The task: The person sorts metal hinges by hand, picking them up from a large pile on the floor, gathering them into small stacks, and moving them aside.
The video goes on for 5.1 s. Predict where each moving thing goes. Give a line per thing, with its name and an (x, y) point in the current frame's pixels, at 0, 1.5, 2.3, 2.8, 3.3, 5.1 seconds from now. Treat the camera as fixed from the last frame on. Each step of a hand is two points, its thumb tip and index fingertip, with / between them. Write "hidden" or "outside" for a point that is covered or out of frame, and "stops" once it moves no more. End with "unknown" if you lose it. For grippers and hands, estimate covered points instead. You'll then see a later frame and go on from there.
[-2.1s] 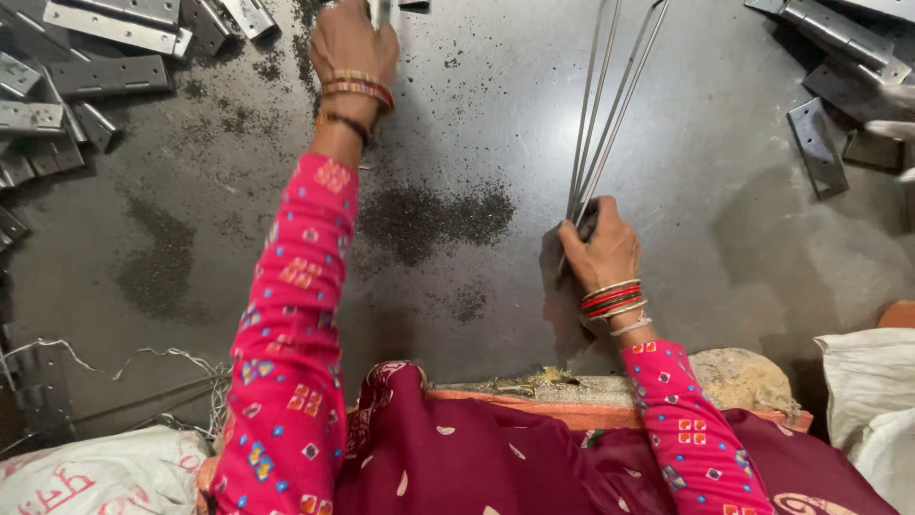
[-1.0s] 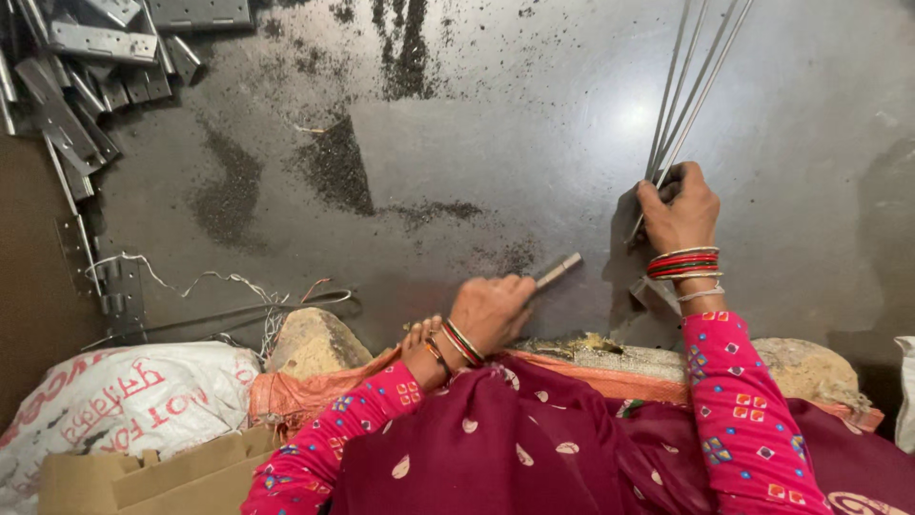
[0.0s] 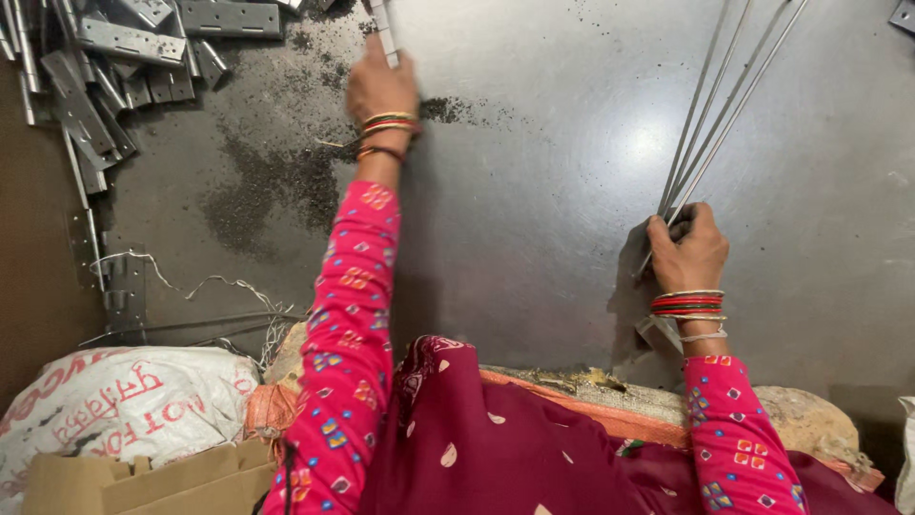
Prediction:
two-pronged metal wire rake: (722, 114) (728, 93) outside outside outside hidden
single steel hinge: (383, 29) (325, 160) (279, 187) (342, 186) (327, 217) hidden
left hand: (403, 52)/(387, 49) (337, 189)/(316, 192) (281, 192)/(279, 204) (336, 205)/(343, 196) (351, 223)/(343, 220) unknown
right hand: (656, 218)/(678, 222) (659, 205)/(684, 212) (640, 164)/(634, 163) outside outside unknown

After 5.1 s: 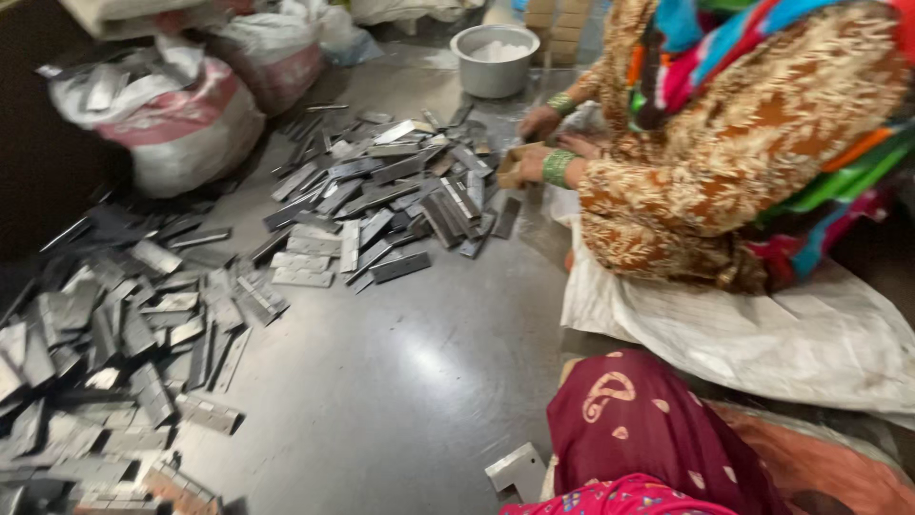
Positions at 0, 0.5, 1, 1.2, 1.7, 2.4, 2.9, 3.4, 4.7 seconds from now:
two-pronged metal wire rake: hidden hidden outside outside outside (196, 513) outside outside (254, 482)

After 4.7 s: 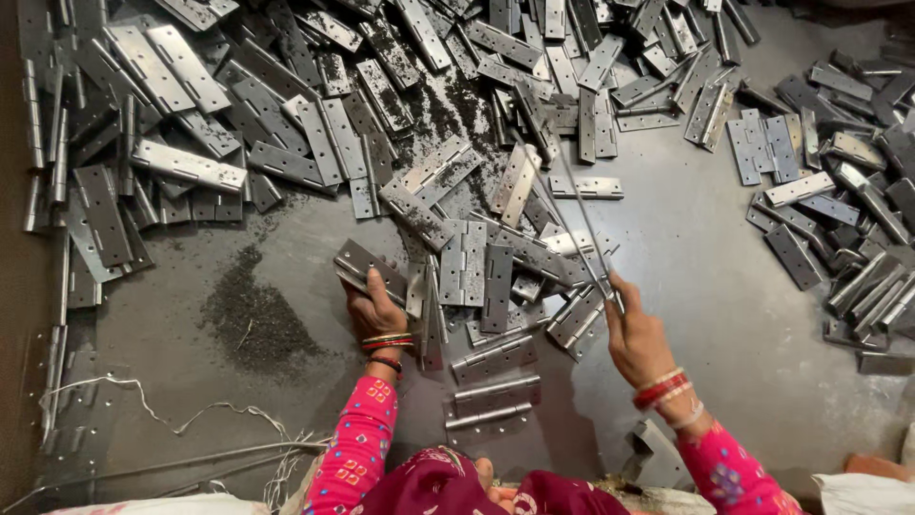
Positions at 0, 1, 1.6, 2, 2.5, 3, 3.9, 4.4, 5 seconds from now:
two-pronged metal wire rake: (565, 207) (597, 286) (686, 305) stops
single steel hinge: (372, 272) (361, 274) (341, 293) (364, 323) hidden hidden hidden hidden hidden
bunch of steel hinges: (465, 272) (465, 272) (465, 272) (457, 283) (450, 301) (435, 281) (465, 308) (452, 341) (494, 392)
left hand: (371, 265)/(359, 258) (360, 259)/(350, 254) (344, 279)/(329, 278) (417, 334)/(339, 309) (454, 330)/(374, 294) (398, 299)/(385, 279) (440, 363)/(415, 306) (451, 380)/(432, 329) (484, 417)/(473, 343)
right hand: (608, 303)/(614, 273) (626, 386)/(637, 353) (558, 349)/(583, 316) (476, 297)/(520, 266) (461, 334)/(489, 318) (458, 265)/(473, 252) (495, 356)/(490, 306) (464, 356)/(468, 314) (495, 424)/(501, 349)

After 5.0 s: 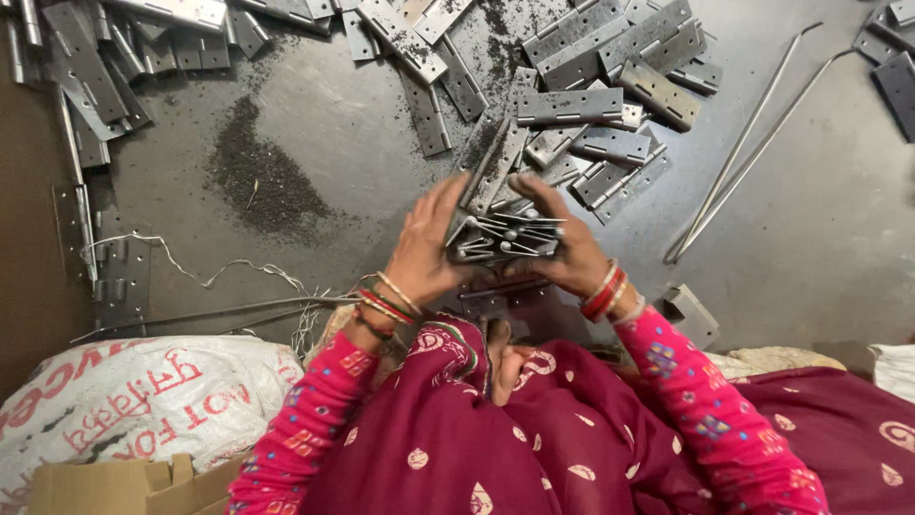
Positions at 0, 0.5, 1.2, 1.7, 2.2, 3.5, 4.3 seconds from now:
bunch of steel hinges: (503, 232) (526, 225) (559, 227) (578, 249) (597, 250) hidden hidden
bunch of steel hinges: hidden hidden hidden hidden hidden (517, 278) (499, 264)
left hand: (495, 263)/(481, 179) (502, 256)/(496, 199) (530, 251)/(550, 194) (549, 277)/(584, 172) (592, 242)/(586, 208) (509, 303)/(505, 265) (484, 272)/(480, 236)
right hand: (507, 270)/(515, 189) (519, 256)/(526, 211) (541, 257)/(558, 213) (550, 293)/(591, 212) (607, 223)/(597, 201) (531, 285)/(551, 258) (505, 313)/(517, 280)

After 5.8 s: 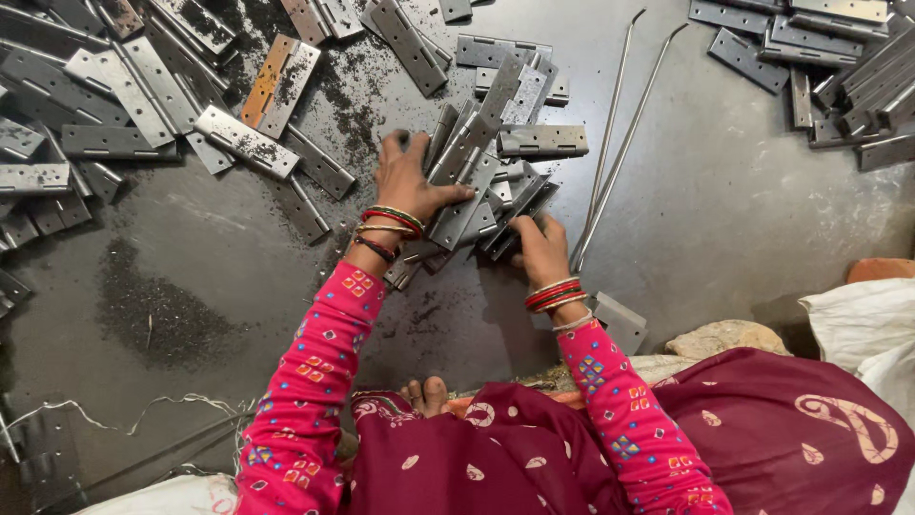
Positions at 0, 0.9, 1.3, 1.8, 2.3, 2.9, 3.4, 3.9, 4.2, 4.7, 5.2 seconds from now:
bunch of steel hinges: (479, 186) (491, 207) (484, 226) (473, 257) (443, 227) (486, 260) (527, 311) (521, 285) (497, 289) (578, 241) hidden
left hand: (472, 194)/(428, 143) (472, 247)/(445, 196) (469, 279)/(432, 218) (470, 285)/(463, 229) (449, 258)/(434, 228) (466, 290)/(458, 239) (492, 325)/(481, 258) (480, 300)/(494, 260) (463, 296)/(487, 254) (566, 268)/(545, 232) (472, 238)/(434, 200)
right hand: (515, 215)/(512, 215) (485, 251)/(495, 224) (495, 281)/(513, 222) (499, 251)/(500, 224) (444, 242)/(466, 196) (474, 290)/(488, 238) (499, 342)/(524, 271) (491, 316)/(510, 255) (488, 295)/(493, 255) (605, 224)/(587, 211) unknown

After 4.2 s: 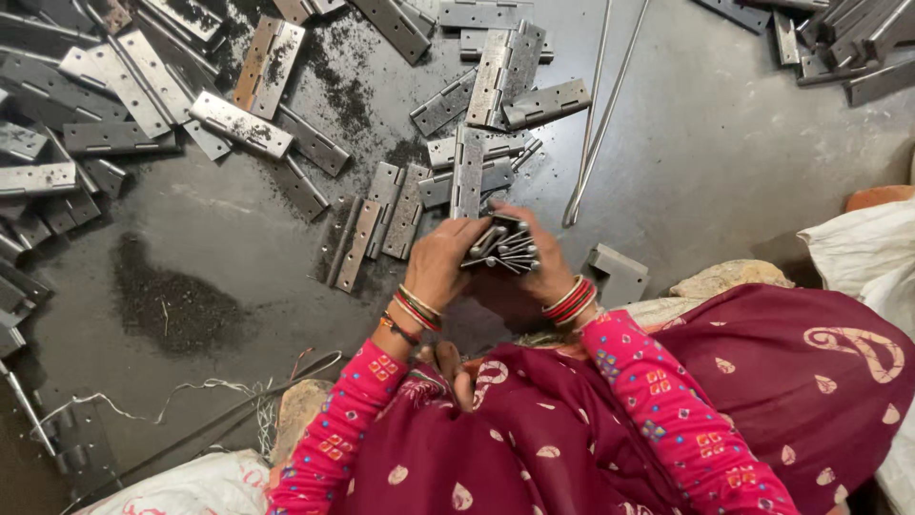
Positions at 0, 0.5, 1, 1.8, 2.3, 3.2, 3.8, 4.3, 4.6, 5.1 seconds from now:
bunch of steel hinges: (500, 246) (575, 192) hidden hidden hidden hidden hidden hidden hidden hidden
bunch of steel hinges: hidden (527, 95) (527, 95) (514, 152) (497, 103) (530, 153) (544, 146) (548, 157) (564, 137) (557, 132)
left hand: (468, 256)/(487, 211) (566, 216)/(542, 182) (472, 202)/(431, 168) (471, 195)/(462, 153) (484, 215)/(474, 180) (507, 171)/(462, 112) (498, 180)/(465, 141) (476, 174)/(459, 148) (499, 162)/(489, 137) (479, 196)/(471, 151)
right hand: (492, 254)/(494, 213) (601, 175)/(582, 165) unknown

